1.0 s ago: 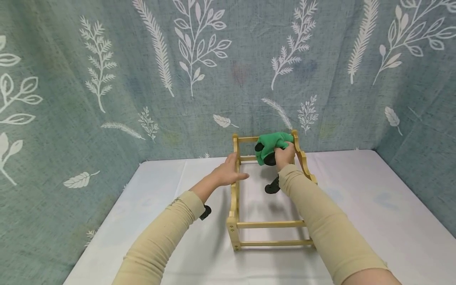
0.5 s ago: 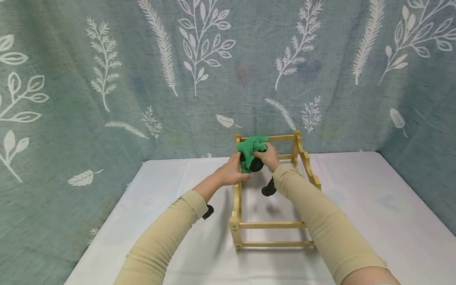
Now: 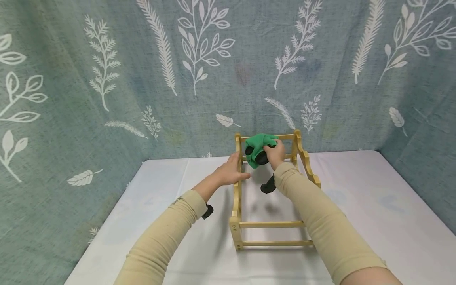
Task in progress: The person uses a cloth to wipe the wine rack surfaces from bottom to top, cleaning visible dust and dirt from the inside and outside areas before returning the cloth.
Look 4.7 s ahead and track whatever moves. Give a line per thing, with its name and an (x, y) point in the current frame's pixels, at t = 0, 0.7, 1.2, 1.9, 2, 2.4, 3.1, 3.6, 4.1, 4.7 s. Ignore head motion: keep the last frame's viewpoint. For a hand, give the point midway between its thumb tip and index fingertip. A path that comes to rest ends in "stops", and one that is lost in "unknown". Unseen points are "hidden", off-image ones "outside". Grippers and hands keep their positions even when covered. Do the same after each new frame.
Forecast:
green cloth with black patches: (259, 150) (273, 150) (261, 157) (277, 135) (284, 137) (321, 147) (364, 197) (361, 215) stops
left hand: (237, 162) (237, 162) (237, 162) (236, 158) (235, 159) (233, 177) (231, 195) (230, 199) (241, 199) (240, 202)
right hand: (259, 142) (273, 145) (261, 149) (277, 124) (282, 124) (319, 131) (361, 182) (358, 201) (352, 182) (294, 156)

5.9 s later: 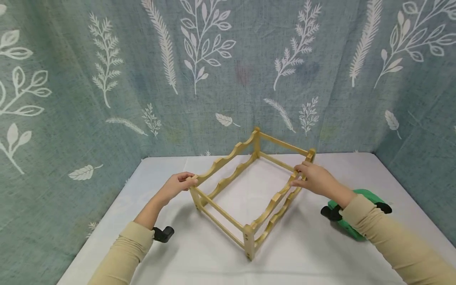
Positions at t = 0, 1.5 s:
wooden wine rack: (253, 190) (257, 181)
left hand: (191, 178) (204, 203)
right hand: (284, 178) (306, 174)

